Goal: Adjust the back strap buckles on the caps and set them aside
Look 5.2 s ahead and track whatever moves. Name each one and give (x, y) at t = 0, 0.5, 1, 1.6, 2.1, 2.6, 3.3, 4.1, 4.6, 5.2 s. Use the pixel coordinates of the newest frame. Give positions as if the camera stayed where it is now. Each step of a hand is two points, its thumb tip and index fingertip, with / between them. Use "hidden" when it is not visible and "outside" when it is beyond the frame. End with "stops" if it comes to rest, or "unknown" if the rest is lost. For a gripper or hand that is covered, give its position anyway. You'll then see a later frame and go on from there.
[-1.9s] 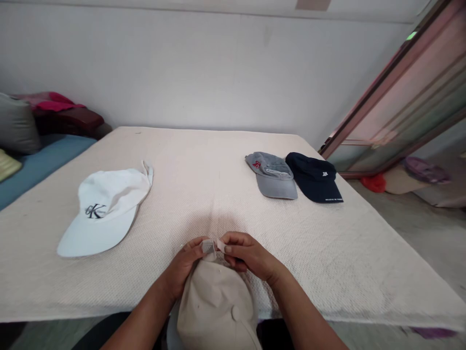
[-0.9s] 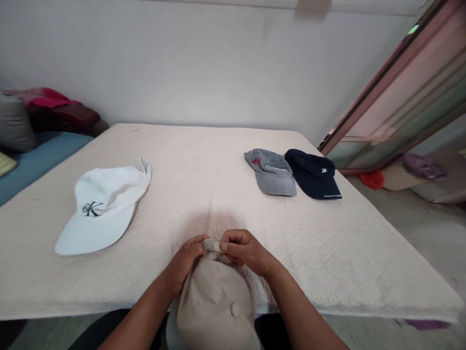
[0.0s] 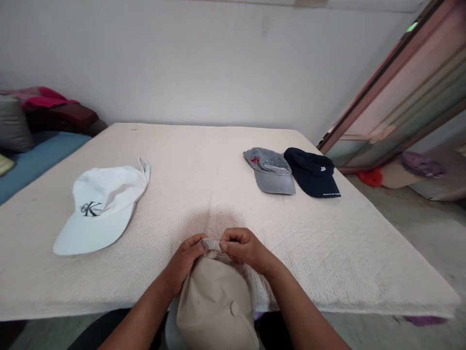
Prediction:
beige baseball cap: (215, 301) (214, 301) (214, 303) (214, 303) (214, 305) (214, 307) (215, 309) (216, 310) (215, 310) (220, 291)
left hand: (211, 244)/(210, 245) (211, 244)/(209, 244) (214, 246)/(213, 248) (212, 245)/(212, 246) (215, 249)/(212, 250) (213, 254)/(209, 252) (214, 257)/(211, 255) (216, 260)/(221, 260) (218, 254)/(219, 257) (203, 231)/(211, 244)
right hand: (220, 245)/(226, 251) (219, 248)/(224, 251) (221, 241)/(223, 246) (221, 245)/(222, 246) (225, 247)/(229, 249) (227, 248)/(228, 249) (225, 254)/(223, 245) (223, 250)/(221, 248) (219, 252)/(221, 249) (229, 257)/(226, 256)

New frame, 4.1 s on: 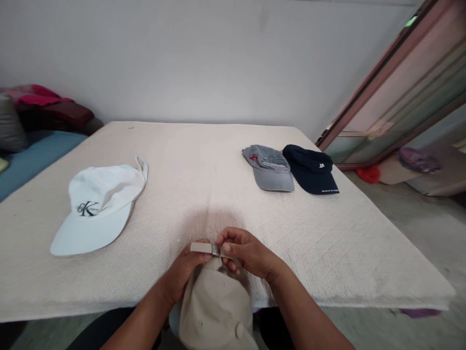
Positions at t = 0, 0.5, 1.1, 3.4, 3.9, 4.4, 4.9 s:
beige baseball cap: (215, 307) (214, 307) (218, 288) (231, 164) stops
white cap with CK logo: (98, 206) (98, 206) (98, 206) (98, 206) (98, 206) (76, 193) (183, 267)
left hand: (215, 257)/(219, 258) (217, 252)/(217, 254) (201, 229)/(210, 242) (168, 223)/(167, 224) (154, 232)/(150, 237) (156, 231)/(155, 231) (156, 214)/(171, 211)
right hand: (221, 248)/(219, 245) (217, 249)/(219, 247) (228, 255)/(225, 253) (244, 188)/(244, 190) (127, 208)/(134, 206) (115, 189)/(122, 186) (223, 286)/(220, 280)

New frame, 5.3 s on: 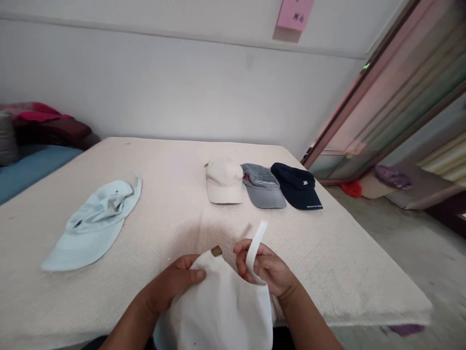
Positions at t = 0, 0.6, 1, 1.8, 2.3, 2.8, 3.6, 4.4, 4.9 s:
white cap with CK logo: (221, 306) (216, 309) (220, 309) (218, 314) (217, 316) (216, 323) (216, 329) (215, 332) (215, 333)
left hand: (206, 273)/(214, 264) (205, 256)/(211, 256) (208, 262)/(216, 252) (201, 254)/(205, 248) (204, 261)/(209, 263) (202, 264)/(207, 263) (209, 268)/(210, 278) (212, 273)/(208, 285) (213, 275)/(208, 285)
right hand: (250, 265)/(237, 252) (236, 261)/(230, 260) (236, 245)/(232, 242) (231, 240)/(235, 244) (224, 247)/(230, 253) (223, 259)/(228, 262) (225, 265)/(223, 267) (224, 270)/(226, 274) (222, 269)/(226, 272)

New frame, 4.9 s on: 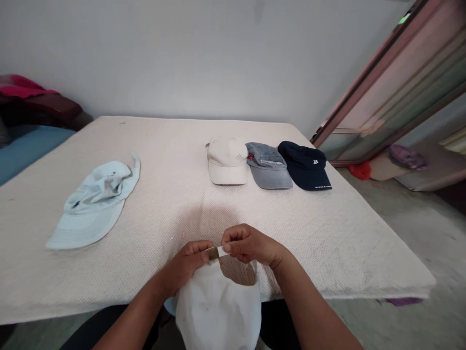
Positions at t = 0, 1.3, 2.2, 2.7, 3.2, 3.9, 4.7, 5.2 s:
left hand: (215, 254)/(210, 263) (208, 251)/(215, 246) (217, 256)/(218, 256) (215, 257)/(214, 256) (214, 259)/(213, 258) (217, 264)/(220, 251) (212, 260)/(210, 259) (221, 260)/(215, 262)
right hand: (225, 248)/(228, 252) (225, 245)/(227, 251) (220, 248)/(226, 253) (221, 250)/(224, 253) (222, 251)/(223, 251) (220, 257)/(212, 248) (221, 250)/(226, 253) (221, 250)/(226, 252)

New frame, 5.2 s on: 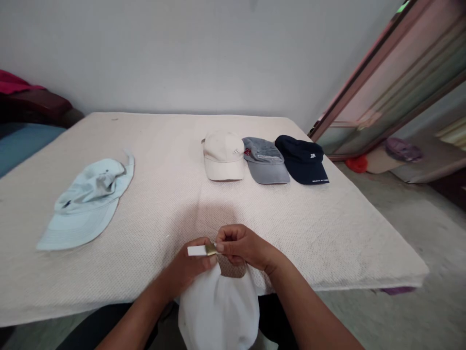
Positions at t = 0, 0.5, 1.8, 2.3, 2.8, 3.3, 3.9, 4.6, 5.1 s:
white cap with CK logo: (218, 304) (219, 307) (215, 242) (333, 218) (335, 222) stops
pale blue cap with polo logo: (87, 202) (87, 202) (87, 202) (87, 202) (87, 202) (87, 202) (68, 201) (157, 265) (166, 293)
left hand: (217, 257)/(211, 259) (220, 263)/(225, 251) (189, 207)/(202, 199) (228, 227)/(234, 224) (212, 223)/(214, 221) (89, 249)/(79, 250) (99, 232)/(85, 248) (123, 237)/(149, 234) (158, 272)/(169, 258)
right hand: (216, 247)/(221, 248) (216, 250)/(214, 245) (272, 242)/(262, 232) (389, 221)/(370, 221) (364, 216)/(358, 207) (194, 239)/(185, 240) (158, 241)/(156, 246) (204, 248)/(198, 231) (212, 270)/(203, 258)

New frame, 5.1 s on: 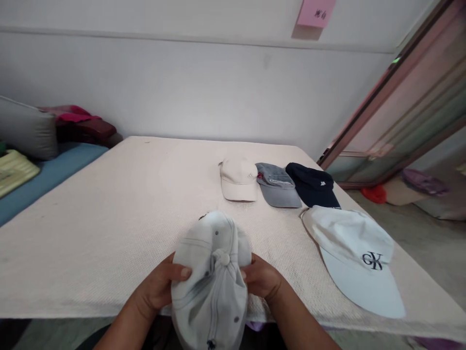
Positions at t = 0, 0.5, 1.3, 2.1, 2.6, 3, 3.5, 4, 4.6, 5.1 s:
pale blue cap with polo logo: (211, 282) (199, 292) (216, 296) (221, 301) (220, 302) (221, 305) stops
left hand: (191, 273)/(198, 264) (171, 242)/(174, 245) (210, 247)/(215, 244) (216, 250)/(218, 256) (222, 256)/(223, 265) (223, 258)/(222, 268) (223, 261)/(220, 270) (225, 263)/(222, 273) stops
right hand: (237, 278)/(227, 268) (243, 293)/(231, 282) (246, 233)/(243, 231) (235, 251)/(234, 261) (234, 251)/(227, 251) (228, 255)/(231, 264) (227, 258)/(232, 265) (230, 257)/(233, 262) (228, 260)/(232, 265) (229, 261)/(232, 265)

